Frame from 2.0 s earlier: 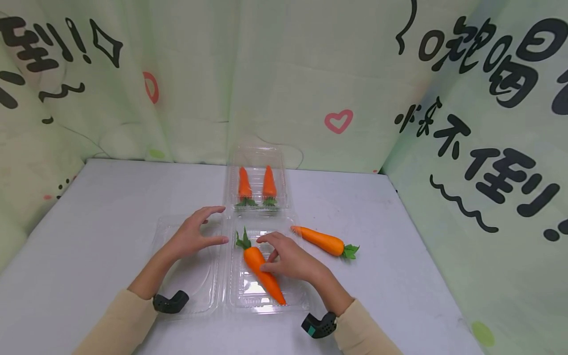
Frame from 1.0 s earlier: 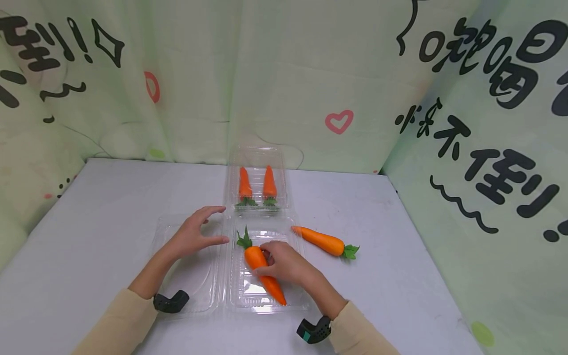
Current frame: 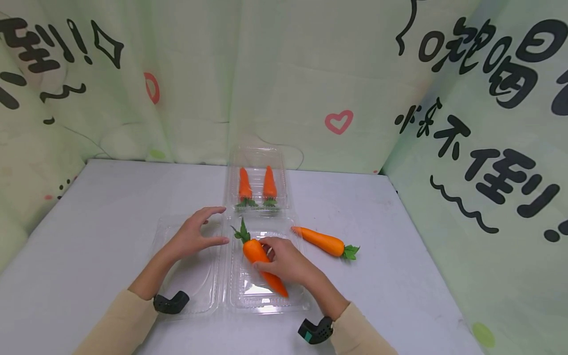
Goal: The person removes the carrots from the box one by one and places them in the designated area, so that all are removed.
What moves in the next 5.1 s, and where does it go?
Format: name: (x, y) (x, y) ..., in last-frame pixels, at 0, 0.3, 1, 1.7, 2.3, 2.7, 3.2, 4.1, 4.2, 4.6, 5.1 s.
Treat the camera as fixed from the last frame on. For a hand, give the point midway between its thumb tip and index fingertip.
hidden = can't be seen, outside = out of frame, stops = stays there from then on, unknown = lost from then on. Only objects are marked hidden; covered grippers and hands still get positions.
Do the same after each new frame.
large orange toy carrot: (262, 263) (262, 259) (265, 254) (273, 248) (276, 245) (278, 243) (282, 240) (285, 238) stops
right hand: (267, 253) (268, 249) (269, 244) (276, 240) (280, 235) (282, 233) (285, 233) (288, 233) stops

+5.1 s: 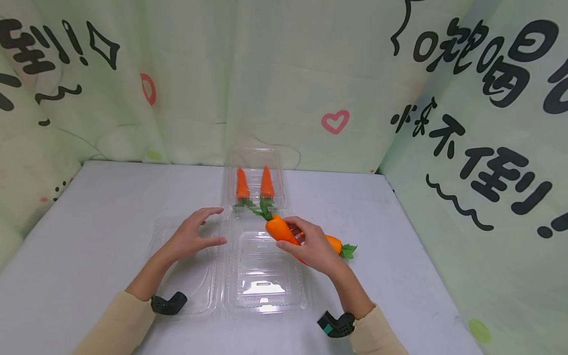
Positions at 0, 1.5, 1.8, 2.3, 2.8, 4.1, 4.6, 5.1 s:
large orange toy carrot: (287, 238) (293, 238) (295, 239) (297, 239) (300, 240) (306, 242) (310, 242) (312, 244)
right hand: (290, 232) (296, 232) (298, 232) (300, 232) (303, 233) (310, 234) (314, 235) (316, 236)

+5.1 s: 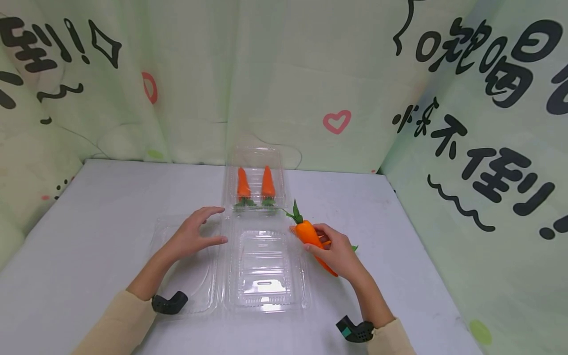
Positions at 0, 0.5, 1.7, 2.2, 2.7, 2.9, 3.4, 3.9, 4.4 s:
large orange toy carrot: (313, 244) (314, 245) (316, 248) (317, 248) (318, 250) (318, 251) (318, 253) (318, 257) (317, 260)
right hand: (317, 236) (318, 237) (320, 240) (321, 240) (322, 242) (322, 242) (322, 243) (322, 246) (320, 249)

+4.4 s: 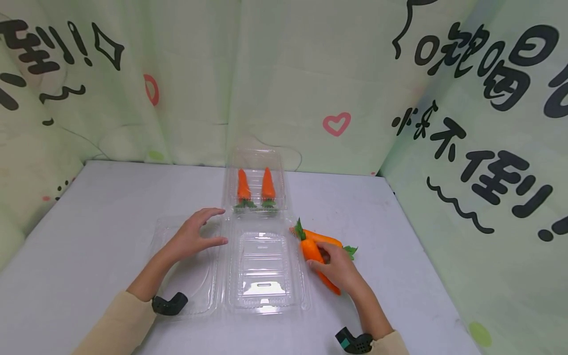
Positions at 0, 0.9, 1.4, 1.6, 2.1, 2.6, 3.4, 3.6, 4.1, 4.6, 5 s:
right hand: (320, 251) (321, 254) (325, 247) (325, 241) (320, 229) (316, 222) (312, 216) (310, 215) (309, 213) (307, 211) (304, 209)

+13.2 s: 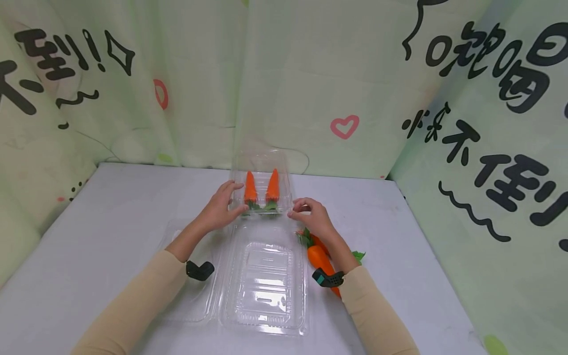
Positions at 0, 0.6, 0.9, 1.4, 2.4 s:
large open clear clamshell box: (248, 280) (248, 280) (248, 279) (250, 275) (252, 269)

